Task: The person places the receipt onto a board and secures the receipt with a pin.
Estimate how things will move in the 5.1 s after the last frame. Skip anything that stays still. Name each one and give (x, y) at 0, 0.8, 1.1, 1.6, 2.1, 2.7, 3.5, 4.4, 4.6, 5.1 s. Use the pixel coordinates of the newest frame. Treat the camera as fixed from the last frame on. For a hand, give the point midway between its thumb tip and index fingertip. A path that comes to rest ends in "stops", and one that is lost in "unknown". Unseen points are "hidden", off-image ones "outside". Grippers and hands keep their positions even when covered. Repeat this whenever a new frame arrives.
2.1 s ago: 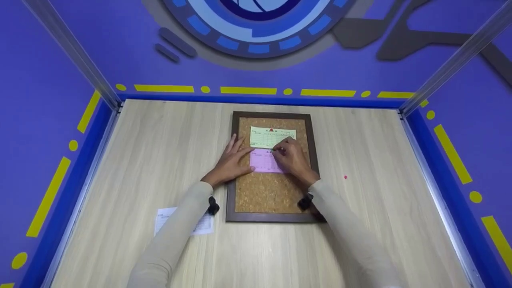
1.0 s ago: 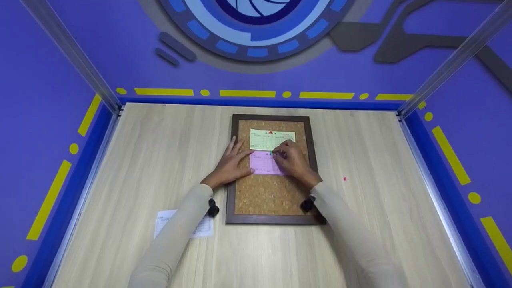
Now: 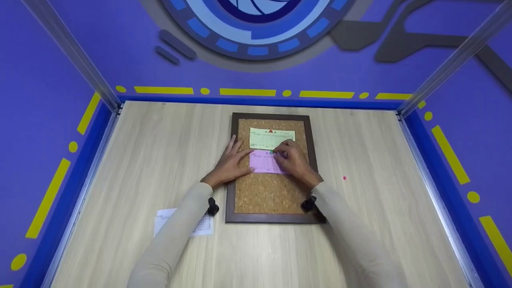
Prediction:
right hand: (277, 157) (278, 158) (279, 158) (282, 159) (288, 161) (302, 161) (311, 166) (314, 171) (314, 171) unknown

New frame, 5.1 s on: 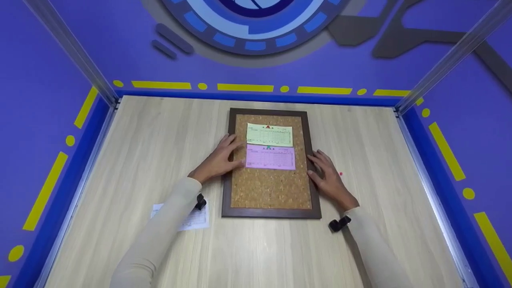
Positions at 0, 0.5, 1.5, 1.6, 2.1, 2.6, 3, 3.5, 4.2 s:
left hand: (248, 155) (242, 157) (228, 167) (226, 167) (219, 170) (211, 174) (203, 177) (191, 185) (180, 195)

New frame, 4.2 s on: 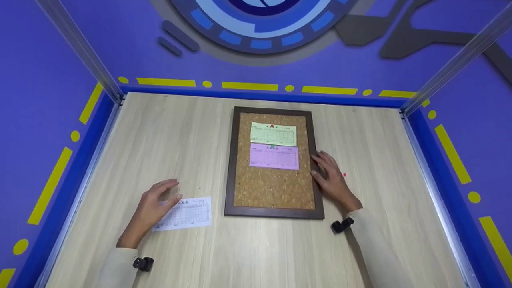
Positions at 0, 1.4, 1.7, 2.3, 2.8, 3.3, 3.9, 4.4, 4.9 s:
white paper receipt: (182, 214) (182, 214) (182, 213) (183, 208) (181, 209) (183, 207) (184, 198) (184, 186) (185, 180)
left hand: (183, 192) (164, 206) (163, 207) (162, 208) (162, 204) (163, 199) (164, 193) (163, 185) (164, 180)

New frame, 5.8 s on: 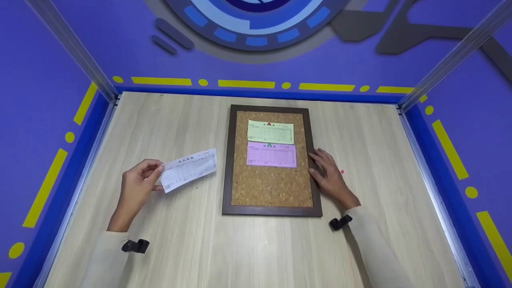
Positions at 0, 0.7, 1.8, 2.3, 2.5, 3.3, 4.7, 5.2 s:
white paper receipt: (189, 170) (196, 166) (207, 169) (213, 168) (215, 168) (222, 167) (246, 168) (251, 168)
left hand: (168, 170) (174, 166) (186, 168) (192, 167) (194, 166) (201, 164) (225, 163) (231, 162)
right hand: (312, 164) (312, 165) (312, 164) (312, 164) (312, 164) (304, 168) (277, 176) (279, 178)

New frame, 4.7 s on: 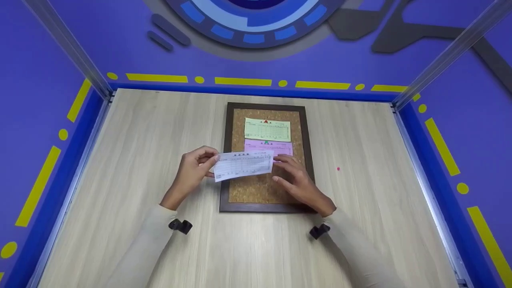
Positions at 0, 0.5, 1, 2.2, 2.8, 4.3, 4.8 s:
white paper receipt: (244, 165) (249, 165) (257, 167) (270, 171) (271, 174) stops
left hand: (223, 160) (229, 159) (236, 160) (250, 164) (250, 166) stops
right hand: (275, 174) (277, 175) (285, 179) (297, 186) (298, 189) stops

